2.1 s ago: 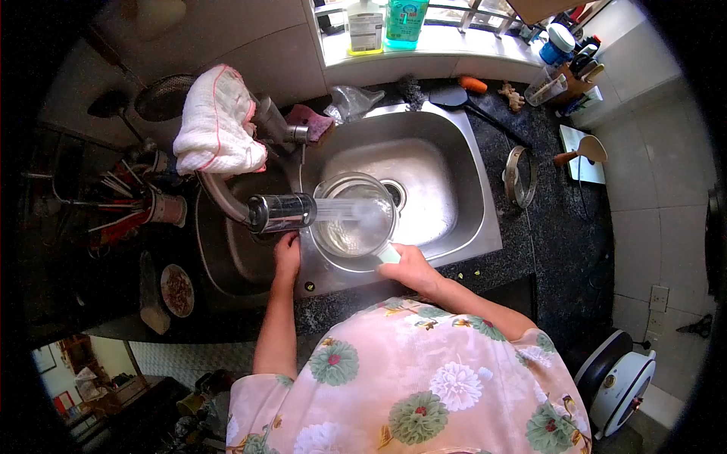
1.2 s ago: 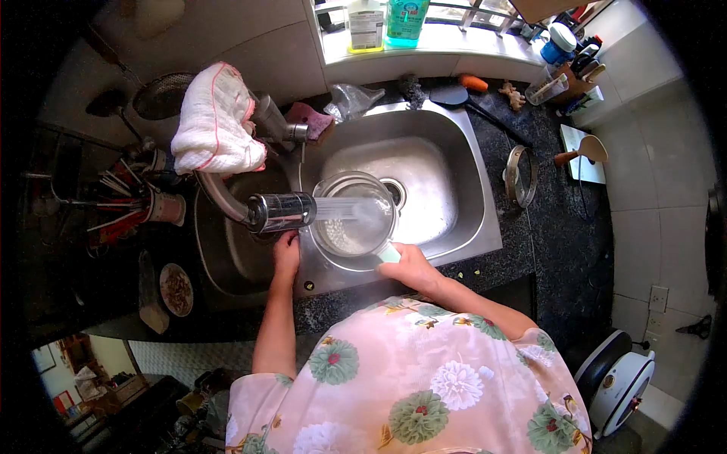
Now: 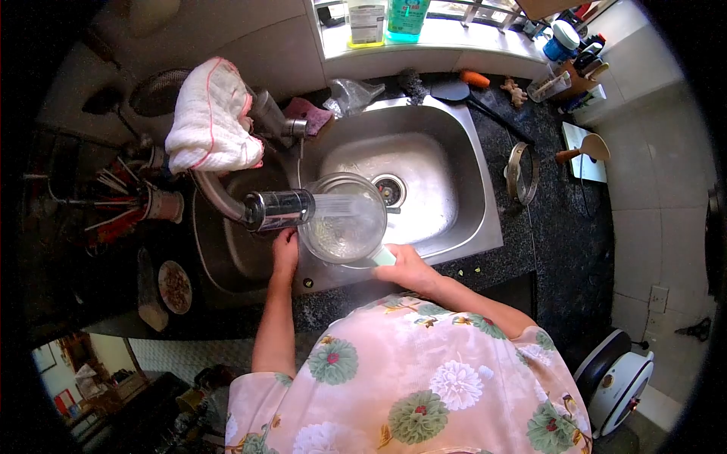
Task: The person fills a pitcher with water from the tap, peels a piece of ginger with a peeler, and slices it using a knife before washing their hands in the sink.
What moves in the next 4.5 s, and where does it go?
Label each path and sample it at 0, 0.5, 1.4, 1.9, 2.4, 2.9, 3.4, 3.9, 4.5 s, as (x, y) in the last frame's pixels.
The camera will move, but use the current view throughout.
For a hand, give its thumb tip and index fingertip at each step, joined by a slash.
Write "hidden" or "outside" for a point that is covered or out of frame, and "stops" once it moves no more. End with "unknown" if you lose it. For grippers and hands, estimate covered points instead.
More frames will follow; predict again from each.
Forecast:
left hand: (295, 232)/(296, 228) (296, 232)/(297, 228) (295, 233)/(296, 229) (295, 233)/(295, 228) (281, 188)/(280, 179) (297, 157)/(301, 156) (305, 154)/(309, 151) (312, 159)/(311, 155) (313, 163)/(311, 157)

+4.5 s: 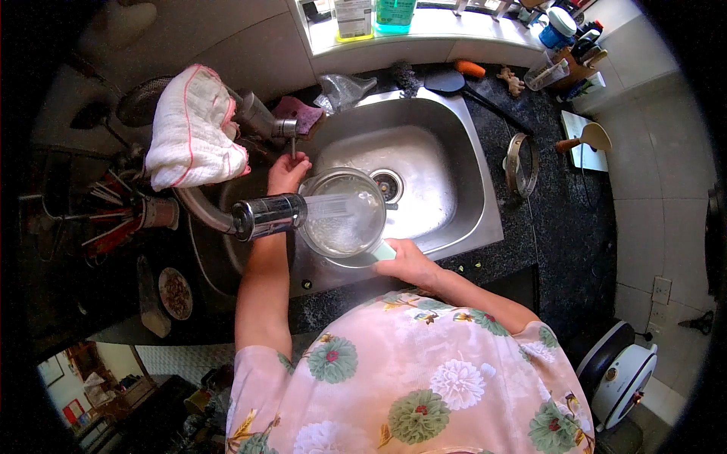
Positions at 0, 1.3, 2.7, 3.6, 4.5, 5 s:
glass pitcher with mint handle: (342, 215) (342, 215) (343, 214) (389, 199) (631, 210) (631, 181)
left hand: (306, 162)/(304, 156) (307, 163)/(303, 158) (291, 166)/(296, 155) (318, 204)/(329, 196) (356, 231)/(352, 222) (350, 204)/(344, 193)
right hand: (375, 268)/(373, 261) (375, 268)/(373, 260) (375, 267)/(372, 260) (411, 266)/(410, 261) (640, 252)/(633, 250) (636, 200)/(633, 203)

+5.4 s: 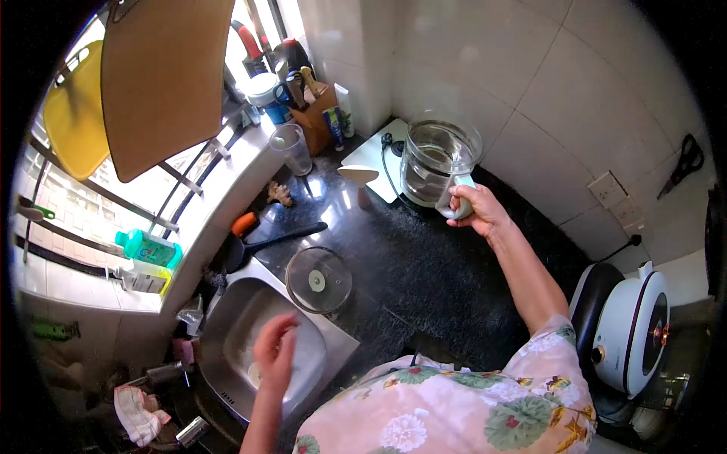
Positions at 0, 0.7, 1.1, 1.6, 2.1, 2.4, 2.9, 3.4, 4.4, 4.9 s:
glass pitcher with mint handle: (440, 165) (462, 158) (444, 143) (411, 131) (406, 129) stops
black power cord with plug: (389, 176) (392, 179) (426, 263) (412, 268) (407, 267) (410, 266) (419, 276) (425, 292) (478, 257) (478, 257)
left hand: (292, 334)/(292, 317) (405, 196)/(404, 196) (446, 268)/(448, 261) (440, 256)/(456, 259) (437, 255)/(454, 257) (437, 254)/(454, 255) (447, 265)/(462, 269) (422, 335)/(434, 333) (276, 400)/(275, 395) (275, 398)/(272, 394)
right hand: (453, 189)/(454, 193) (481, 195)/(479, 194) (459, 169)/(459, 173) (422, 150)/(424, 153) (418, 143)/(419, 146) (417, 148)/(419, 152) (418, 208)/(424, 196) (433, 296)/(434, 291) (283, 245)/(290, 238) (272, 200)/(285, 184)

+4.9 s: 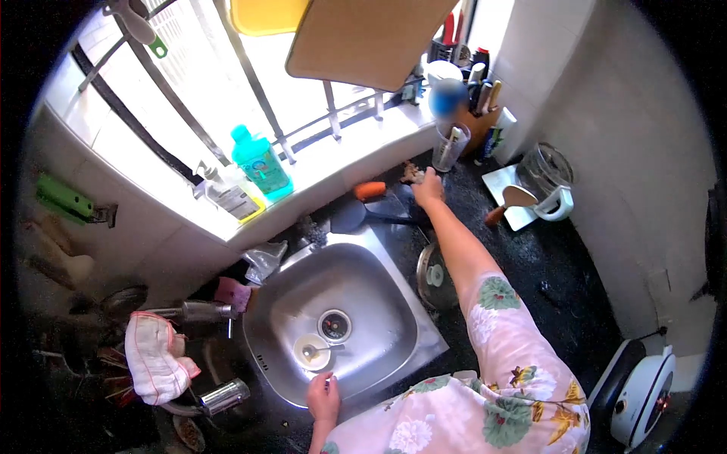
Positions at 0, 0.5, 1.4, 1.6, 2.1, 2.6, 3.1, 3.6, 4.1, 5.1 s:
knobby ginger root: (415, 174) (384, 247) (351, 399) (350, 394) (345, 387) (351, 384) (352, 366) (364, 376) (377, 369) (419, 194)
small ginger piece: hidden hidden hidden hidden hidden hidden hidden (334, 376) (340, 377) (332, 347)
left hand: (334, 380)/(330, 376) (325, 373)/(324, 368) (327, 403)/(329, 389) (323, 396)/(328, 385) (316, 389)/(327, 381) (330, 384)/(337, 375) (327, 370)/(330, 361) (319, 388)/(323, 368) (318, 389)/(326, 370) (319, 349)/(323, 341)
right hand: (411, 181)/(427, 171) (388, 267)/(390, 247) (353, 415)/(353, 401) (350, 408)/(353, 398) (348, 394)/(354, 392) (343, 399)/(353, 396) (347, 378)/(356, 371) (349, 381)/(352, 377) (354, 382)/(356, 372) (411, 197)/(419, 197)

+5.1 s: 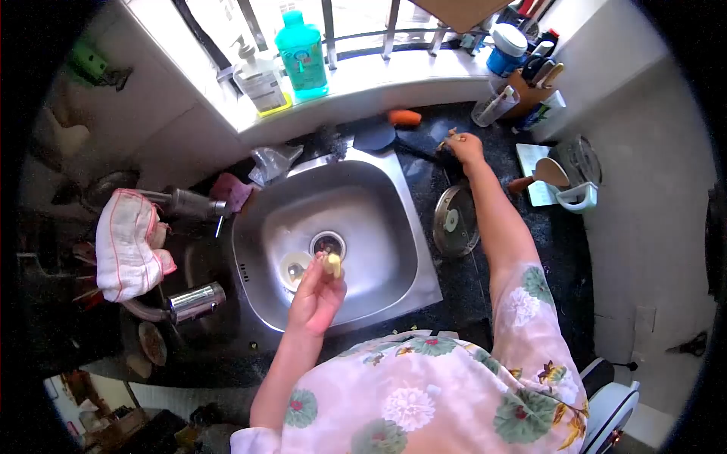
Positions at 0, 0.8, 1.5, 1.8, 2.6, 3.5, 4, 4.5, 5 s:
small ginger piece: (332, 264) (319, 279) (291, 323) (285, 317) (272, 304) (284, 302) (280, 307) stops
left hand: (317, 263)/(323, 255) (308, 289)/(308, 276) (283, 329)/(287, 320) (282, 320)/(289, 305) (279, 304)/(283, 294) (274, 306)/(283, 294) (274, 313)/(282, 304) stops
right hand: (443, 139)/(449, 142) (334, 278)/(329, 271) (300, 322)/(295, 322) (295, 330)/(288, 307) (285, 324)/(273, 311) (293, 288)/(287, 285) (210, 233)/(202, 211) (163, 204)/(159, 188) (280, 246)/(280, 232)

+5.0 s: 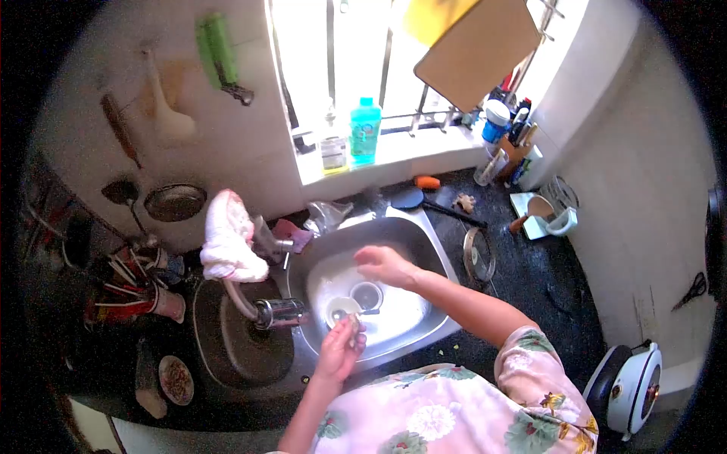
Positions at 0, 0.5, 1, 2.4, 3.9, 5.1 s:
small ginger piece: (352, 323) (362, 317) (355, 309) (356, 319) (346, 323) (375, 318)
pale pink peeler: hidden hidden hidden hidden outside (418, 307)
left hand: (349, 325)/(357, 318) (358, 320)/(364, 314) (342, 310)/(364, 305) (351, 319)/(360, 318) (343, 325)/(352, 325) (373, 322)/(381, 312)
right hand: (359, 269)/(355, 260) (378, 276)/(372, 276) (364, 316)/(356, 300) (389, 229)/(387, 206) (379, 2)/(373, 1) (417, 296)/(418, 284)

